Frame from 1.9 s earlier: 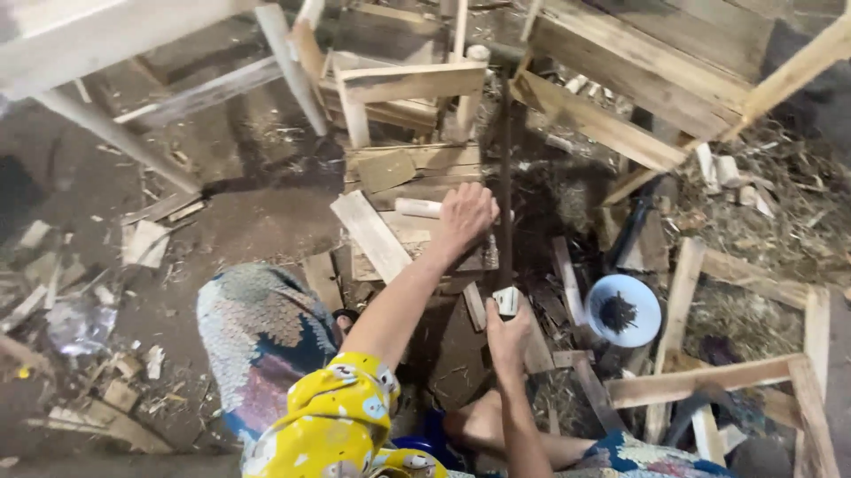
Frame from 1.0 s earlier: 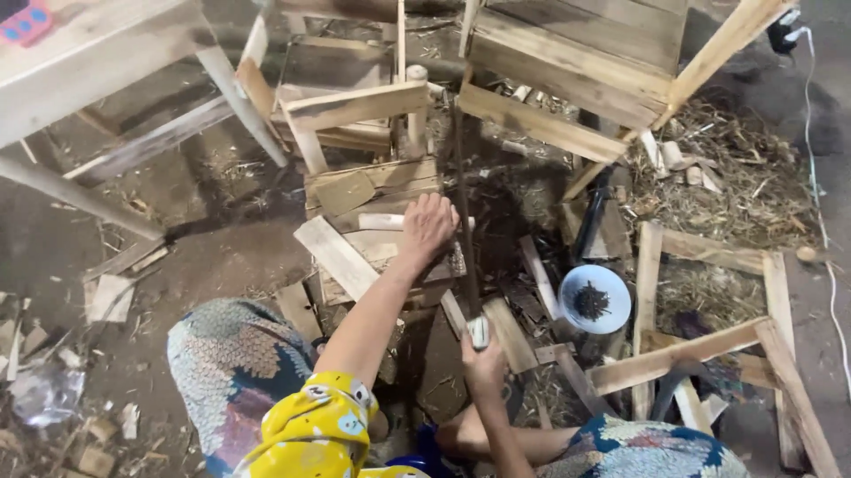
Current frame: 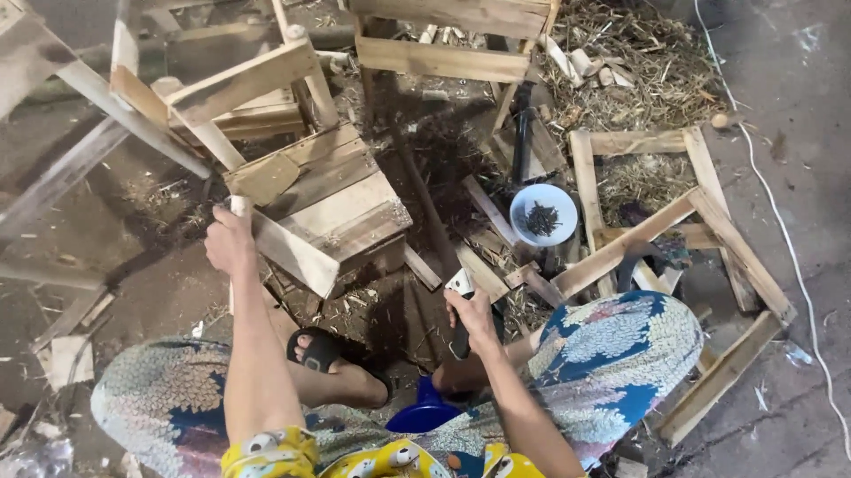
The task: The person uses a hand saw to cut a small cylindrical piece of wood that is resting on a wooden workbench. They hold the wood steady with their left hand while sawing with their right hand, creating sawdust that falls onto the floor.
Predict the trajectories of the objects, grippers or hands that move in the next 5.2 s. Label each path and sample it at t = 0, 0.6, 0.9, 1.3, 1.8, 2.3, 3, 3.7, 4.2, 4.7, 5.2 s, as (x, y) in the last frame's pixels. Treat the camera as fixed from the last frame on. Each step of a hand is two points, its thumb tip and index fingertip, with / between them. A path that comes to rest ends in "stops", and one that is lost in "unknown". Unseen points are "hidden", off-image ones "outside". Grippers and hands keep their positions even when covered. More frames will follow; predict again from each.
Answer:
hand saw with white and black handle: (433, 228) (432, 254) (424, 251) (441, 220) (407, 208) (407, 216) (411, 220) (404, 201) (407, 213) (474, 192) (438, 202)
cylindrical wooden dowel: (238, 252) (242, 246) (238, 242) (324, 212) (349, 215) (356, 215) (357, 218) (357, 214) (354, 212) (356, 215) (363, 210)
left hand: (217, 207)/(228, 227) (234, 197)/(245, 214) (239, 194)/(250, 206) (352, 171)/(348, 183) (385, 180)/(378, 191) (385, 183)/(380, 193) (387, 190)/(382, 197) (386, 185)/(379, 191) (383, 183)/(378, 189) (398, 206)/(394, 199) (403, 205)/(398, 192)
right hand: (444, 292)/(450, 294) (445, 320)/(447, 325) (441, 322)/(448, 334) (445, 299)/(451, 311) (419, 291)/(439, 278) (425, 307)/(439, 286) (422, 311)/(441, 299) (416, 287)/(435, 270) (418, 305)/(438, 291) (462, 296)/(463, 303) (445, 305)/(449, 313)

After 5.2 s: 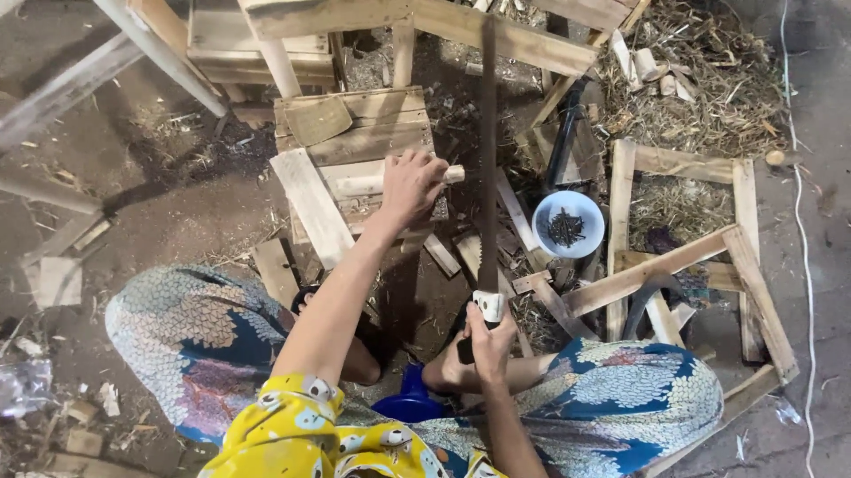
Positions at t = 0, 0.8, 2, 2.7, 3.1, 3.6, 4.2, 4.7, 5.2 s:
hand saw with white and black handle: (488, 193) (452, 207) (453, 213) (449, 179) (454, 183) (458, 209) (461, 212) (473, 210) (462, 210)
left hand: (443, 184)/(441, 170) (436, 165)/(426, 165) (436, 161)/(426, 166) (437, 162)/(428, 166) (442, 169)/(431, 173) (445, 166)/(434, 162) (444, 176)/(439, 168) (441, 186)/(443, 168) (442, 164)/(429, 166)
right hand: (470, 301)/(473, 311) (451, 306)/(463, 298) (448, 315)/(464, 298) (448, 270)/(466, 260) (448, 278)/(470, 266) (457, 318)/(468, 309) (455, 312)/(473, 298) (463, 308)/(474, 311) (459, 305)/(470, 305)

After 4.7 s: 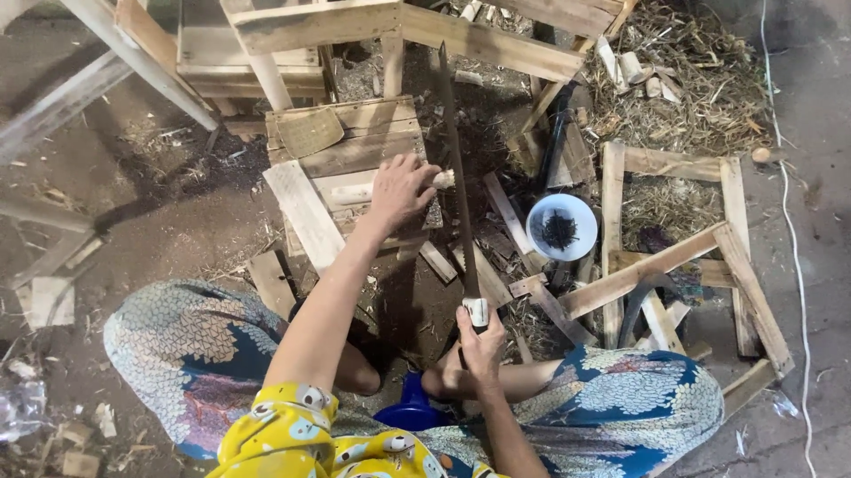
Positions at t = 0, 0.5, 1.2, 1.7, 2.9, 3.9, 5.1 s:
hand saw with white and black handle: (464, 212) (453, 213) (447, 208) (452, 233) (446, 207) (452, 221) (447, 204)
left hand: (432, 190)/(433, 171) (431, 167)/(419, 170) (431, 168)/(419, 173) (432, 169)/(420, 173) (428, 167)/(417, 172) (425, 159)/(417, 171) (427, 162)/(417, 165)
right hand: (458, 310)/(468, 313) (453, 308)/(465, 307) (447, 302)/(465, 296) (448, 330)/(471, 320) (447, 311)/(465, 300) (460, 331)/(476, 292) (448, 303)/(461, 297)

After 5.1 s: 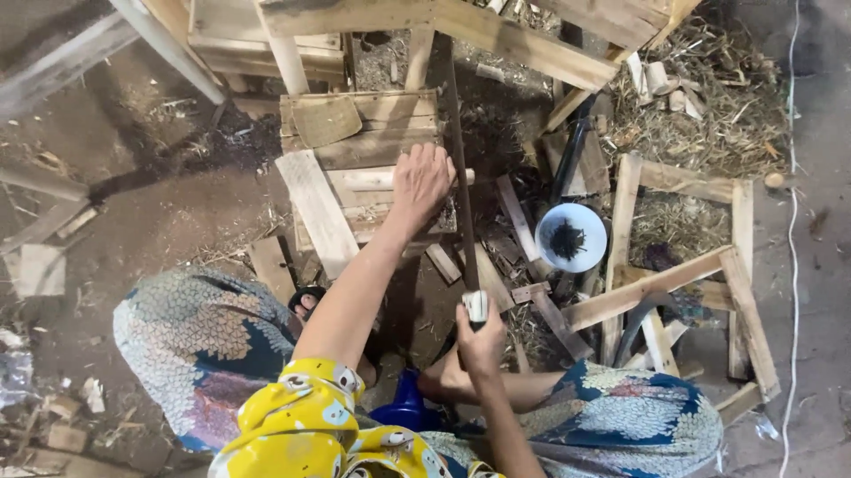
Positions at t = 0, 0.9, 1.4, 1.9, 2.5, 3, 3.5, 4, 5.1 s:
hand saw with white and black handle: (464, 206) (466, 215) (463, 215) (465, 228) (464, 219) (467, 214) (463, 195) (463, 188) (528, 200)
left hand: (447, 160)/(437, 162) (448, 157)/(437, 160) (444, 156)/(434, 158) (444, 153)/(434, 164) (443, 154)/(435, 163) (445, 156)/(436, 160) (445, 158)/(436, 164) (448, 162)/(437, 166) (455, 207)/(454, 187)
right hand: (456, 308)/(470, 302) (456, 324)/(467, 314) (451, 325)/(463, 309) (462, 342)/(478, 315) (457, 330)/(469, 311) (461, 319)/(476, 310) (452, 293)/(469, 279) (452, 283)/(474, 268) (496, 296)/(508, 287)

